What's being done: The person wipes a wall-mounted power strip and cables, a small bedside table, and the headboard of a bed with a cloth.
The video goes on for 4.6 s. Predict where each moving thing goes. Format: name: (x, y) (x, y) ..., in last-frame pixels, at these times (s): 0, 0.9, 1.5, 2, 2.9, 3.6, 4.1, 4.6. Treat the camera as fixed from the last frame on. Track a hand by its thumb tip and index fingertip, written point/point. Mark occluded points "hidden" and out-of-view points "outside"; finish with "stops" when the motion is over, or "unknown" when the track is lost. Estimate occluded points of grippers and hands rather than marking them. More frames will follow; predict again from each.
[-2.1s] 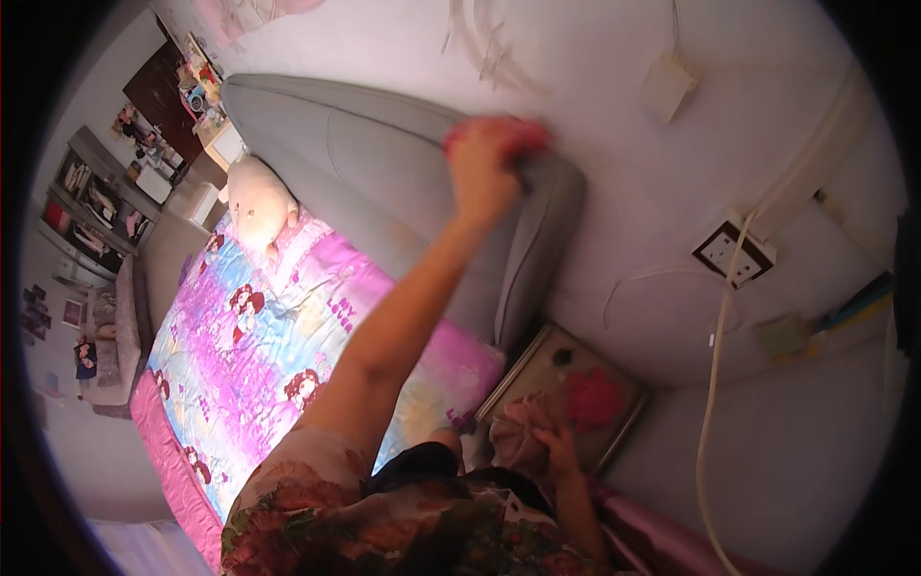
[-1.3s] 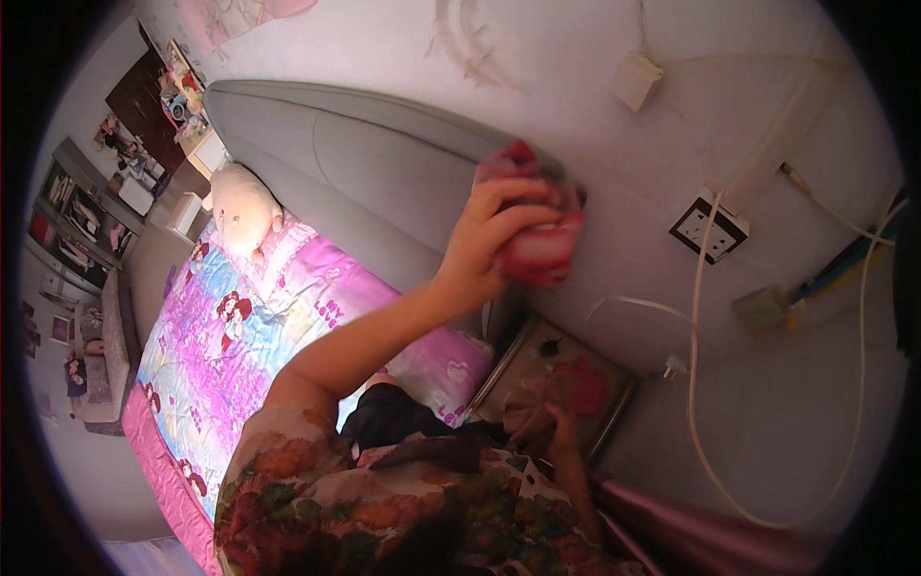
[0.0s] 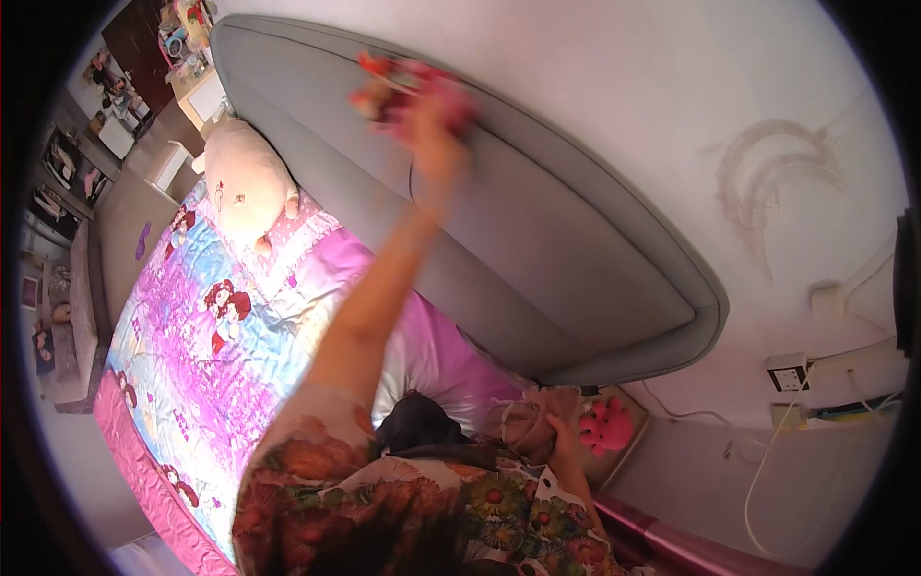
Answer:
red floral cloth: (413, 98) (450, 240) (360, 202) (409, 294) (586, 220) (523, 382) (685, 238) (705, 255)
dusty pink cloth: (534, 423) (561, 458) (542, 455) (549, 464) (563, 461) (557, 481) (562, 444) (586, 439)
left hand: (452, 131)/(462, 117) (490, 262)/(480, 246) (362, 203)/(359, 205) (391, 286)/(392, 284) (580, 193)/(567, 132) (511, 389)/(524, 383) (661, 312)/(681, 293) (673, 275)/(700, 265)
right hand: (551, 415)/(546, 406) (585, 453)/(578, 446) (571, 454)/(564, 448) (576, 461)/(569, 457) (577, 455)/(576, 446) (576, 479)/(572, 473) (577, 448)/(580, 437) (604, 439)/(592, 416)

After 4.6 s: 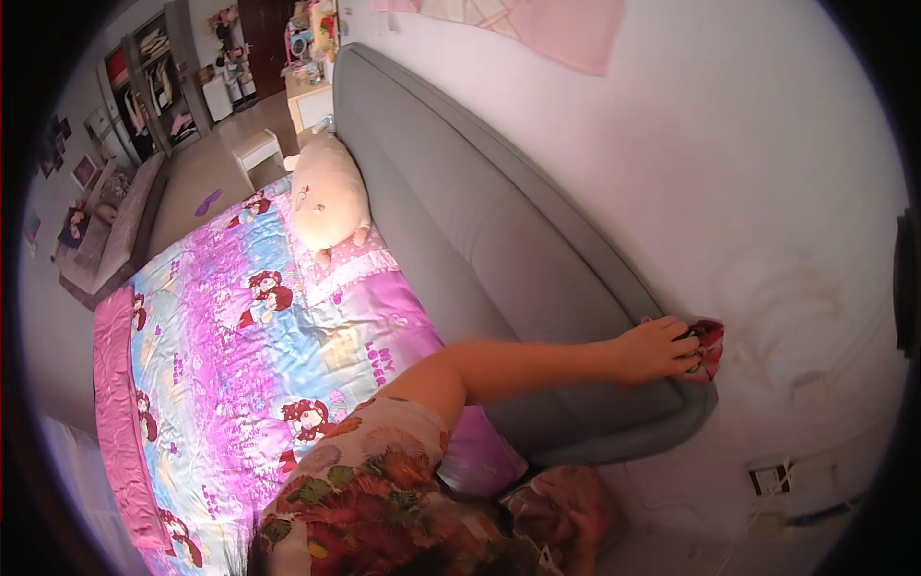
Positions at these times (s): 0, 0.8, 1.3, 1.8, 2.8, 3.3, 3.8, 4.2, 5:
red floral cloth: (701, 350) (458, 115) (461, 97) (426, 117) (370, 154) (472, 203) (427, 205) (380, 200) (401, 189)
dusty pink cloth: (558, 508) (495, 339) (420, 248) (411, 240) (418, 248) (420, 276) (420, 282) stops
left hand: (670, 365)/(695, 358) (446, 131)/(450, 120) (449, 118)/(461, 100) (411, 135)/(423, 122) (362, 140)/(368, 148) (462, 219)/(467, 203) (434, 211)/(422, 199) (383, 194)/(379, 198) (390, 180)/(397, 180)
right hand: (575, 511)/(571, 490) (519, 340)/(516, 330) (427, 246)/(424, 256) (412, 237)/(413, 252) (420, 252)/(427, 261) (427, 274)/(432, 281) (432, 281)/(436, 286) (430, 285)/(429, 288) (431, 285)/(438, 286)

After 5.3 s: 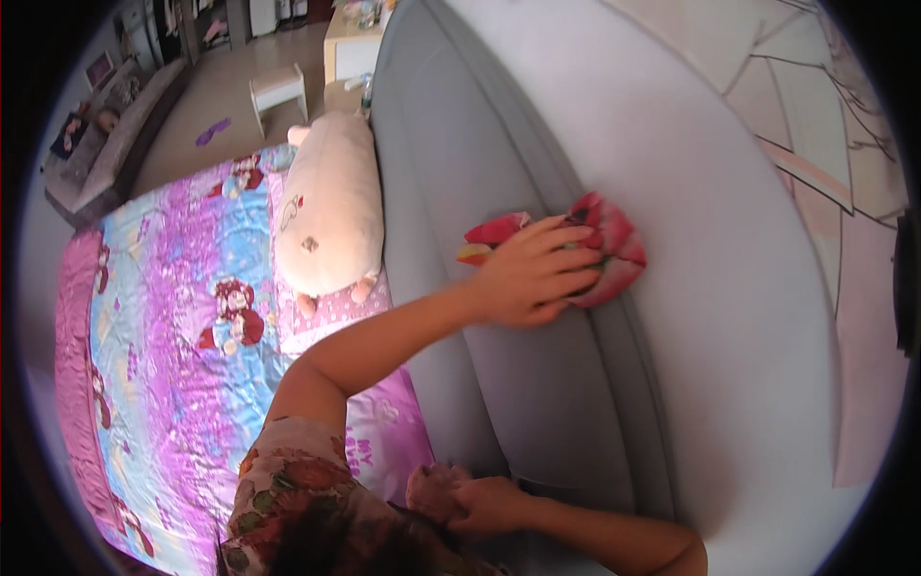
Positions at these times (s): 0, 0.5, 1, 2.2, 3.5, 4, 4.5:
red floral cloth: (593, 251) (495, 112) (593, 339) outside outside outside outside
dusty pink cloth: (435, 492) (436, 471) (449, 517) outside outside outside outside
left hand: (575, 283)/(600, 263) (500, 123)/(490, 121) (589, 378)/(602, 353) outside outside outside outside
right hand: (452, 527)/(459, 508) (441, 506)/(446, 490) (426, 504)/(407, 487) outside outside outside outside

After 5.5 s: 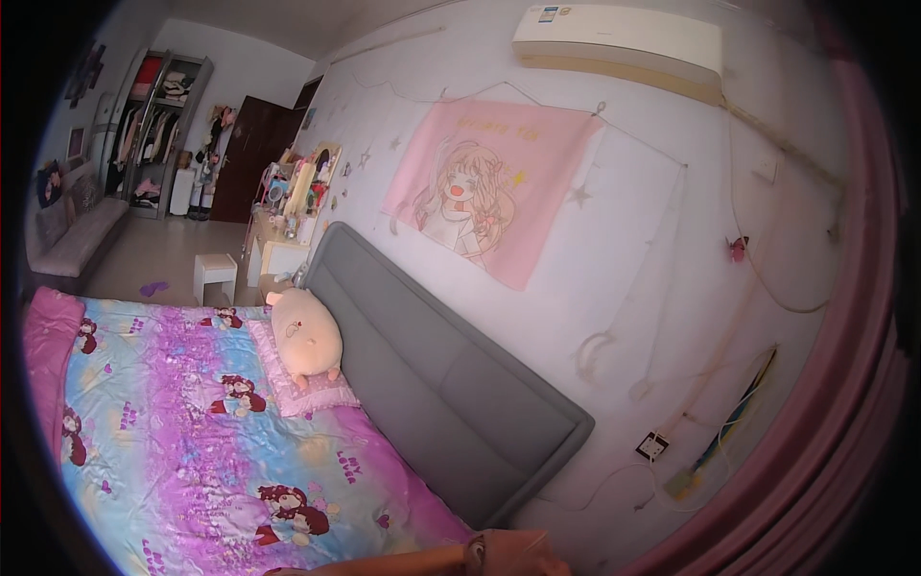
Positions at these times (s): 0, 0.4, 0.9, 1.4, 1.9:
dusty pink cloth: (514, 552) (511, 553) (525, 549) (530, 549) (521, 574)
left hand: (524, 568)/(526, 572) (470, 546)/(468, 546) (500, 558)/(500, 560) (503, 569)/(503, 569) (481, 560)/(478, 562)
right hand: (542, 552)/(535, 556) (553, 549)/(546, 551) (537, 529)/(532, 531) (544, 535)/(539, 535) (559, 552)/(552, 543)

